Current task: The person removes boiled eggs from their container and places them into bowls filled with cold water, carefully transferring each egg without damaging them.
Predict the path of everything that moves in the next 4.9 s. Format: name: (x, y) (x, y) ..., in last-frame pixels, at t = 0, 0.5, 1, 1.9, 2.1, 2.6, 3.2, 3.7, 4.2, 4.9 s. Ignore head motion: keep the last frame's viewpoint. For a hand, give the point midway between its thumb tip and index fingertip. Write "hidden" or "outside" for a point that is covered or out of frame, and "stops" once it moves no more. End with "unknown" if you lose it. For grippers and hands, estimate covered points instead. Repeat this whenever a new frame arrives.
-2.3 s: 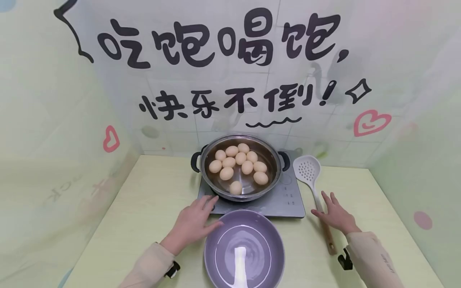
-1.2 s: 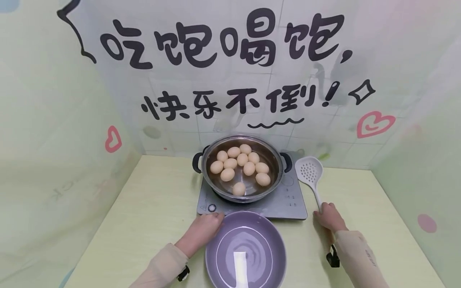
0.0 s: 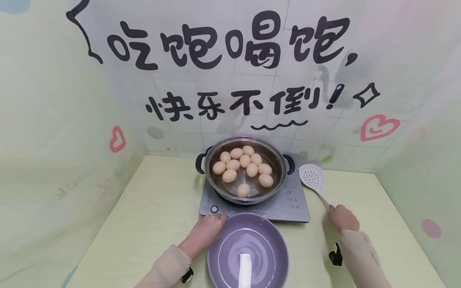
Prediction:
white slotted spoon with wooden handle: (321, 194) (337, 186) (336, 180) (293, 172) (286, 175) (280, 184) (278, 190) (277, 191) (275, 191) (293, 202)
brown egg: (243, 190) (243, 190) (243, 190) (243, 190) (243, 190) (245, 192) (241, 193) (238, 191) (233, 182) (245, 194)
right hand: (327, 213) (344, 207) (344, 199) (306, 183) (297, 183) (289, 189) (288, 195) (286, 197) (284, 198) (306, 213)

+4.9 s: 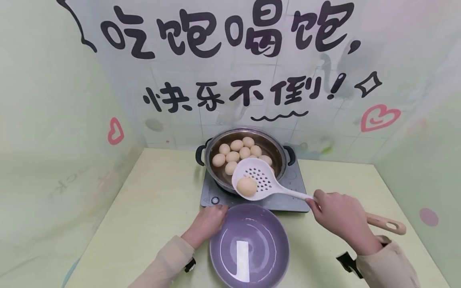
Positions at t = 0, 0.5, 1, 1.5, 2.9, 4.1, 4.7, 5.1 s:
white slotted spoon with wooden handle: (295, 194) (298, 219) (293, 236) (284, 238) (289, 186) (272, 161) (269, 175) (274, 179)
brown egg: (246, 186) (251, 213) (248, 229) (244, 246) (239, 270) stops
brown egg: (230, 168) (230, 168) (230, 168) (230, 168) (230, 168) (232, 174) (237, 183) (243, 183)
right hand: (308, 204) (312, 232) (305, 247) (296, 248) (301, 195) (279, 167) (279, 180) (284, 185)

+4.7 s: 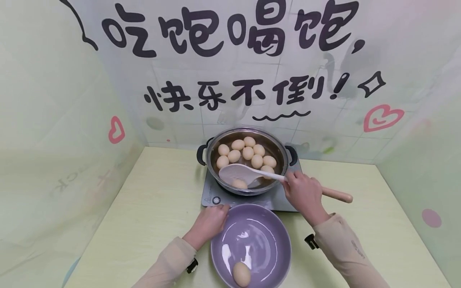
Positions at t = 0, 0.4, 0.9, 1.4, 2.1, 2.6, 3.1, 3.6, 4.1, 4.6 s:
white slotted spoon with wooden handle: (272, 175) (276, 179) (277, 182) (278, 182) (297, 202) (300, 238) (298, 250) (294, 247) (292, 242) (301, 219)
brown egg: (239, 184) (245, 183) (244, 182) (244, 178) (255, 197) (260, 239) (260, 256) (261, 272) stops
right hand: (281, 181) (287, 185) (288, 189) (289, 189) (310, 213) (312, 249) (309, 257) (308, 256) (305, 251) (311, 227)

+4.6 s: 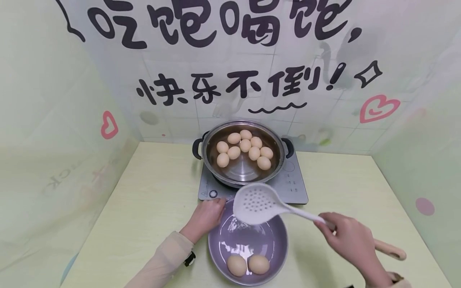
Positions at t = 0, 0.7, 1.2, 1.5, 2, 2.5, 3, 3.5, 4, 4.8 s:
white slotted spoon with wooden handle: (298, 212) (295, 148) (295, 154) (295, 158) (288, 165) (279, 171) (279, 172) (284, 174) (296, 193) (290, 237)
brown egg: (264, 163) (264, 163) (265, 168) (261, 174) (248, 179) (242, 176) (245, 176) (247, 172) (255, 194) (252, 244)
right hand: (308, 219) (305, 155) (303, 157) (303, 161) (296, 170) (287, 176) (287, 178) (292, 181) (308, 202) (299, 244)

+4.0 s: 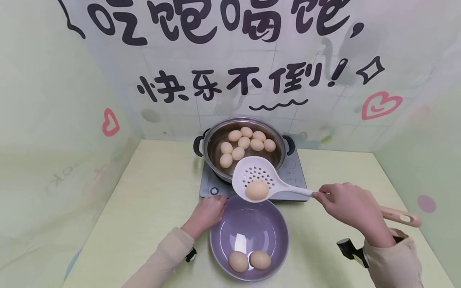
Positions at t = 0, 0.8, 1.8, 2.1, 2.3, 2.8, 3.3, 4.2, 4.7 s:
white slotted spoon with wooden handle: (297, 190) (291, 234) (286, 231) (286, 226) (287, 225) (290, 215) (286, 163) (266, 155) (267, 165)
brown egg: (256, 190) (253, 240) (251, 243) (246, 245) (245, 230) stops
brown egg: (238, 154) (238, 154) (238, 154) (238, 154) (238, 154) (238, 154) (238, 154) (229, 160) (231, 172)
right hand: (309, 199) (301, 240) (296, 237) (296, 234) (296, 232) (301, 223) (298, 175) (273, 161) (273, 171)

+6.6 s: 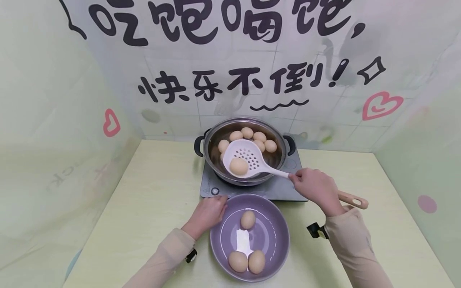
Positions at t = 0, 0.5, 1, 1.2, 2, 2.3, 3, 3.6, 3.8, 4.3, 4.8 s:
white slotted spoon with wooden handle: (277, 172) (289, 202) (289, 228) (288, 231) (286, 220) (293, 196) (281, 155) (277, 161) (277, 164) (275, 170) (277, 172)
brown egg: (239, 166) (245, 206) (248, 233) (249, 238) (239, 231) stops
brown egg: (245, 152) (245, 152) (245, 152) (245, 152) (245, 152) (245, 152) (245, 152) (240, 162) (240, 167) (240, 174) (237, 174)
right hand: (288, 182) (304, 213) (304, 240) (302, 243) (300, 232) (305, 207) (288, 165) (284, 168) (284, 172) (283, 177) (287, 182)

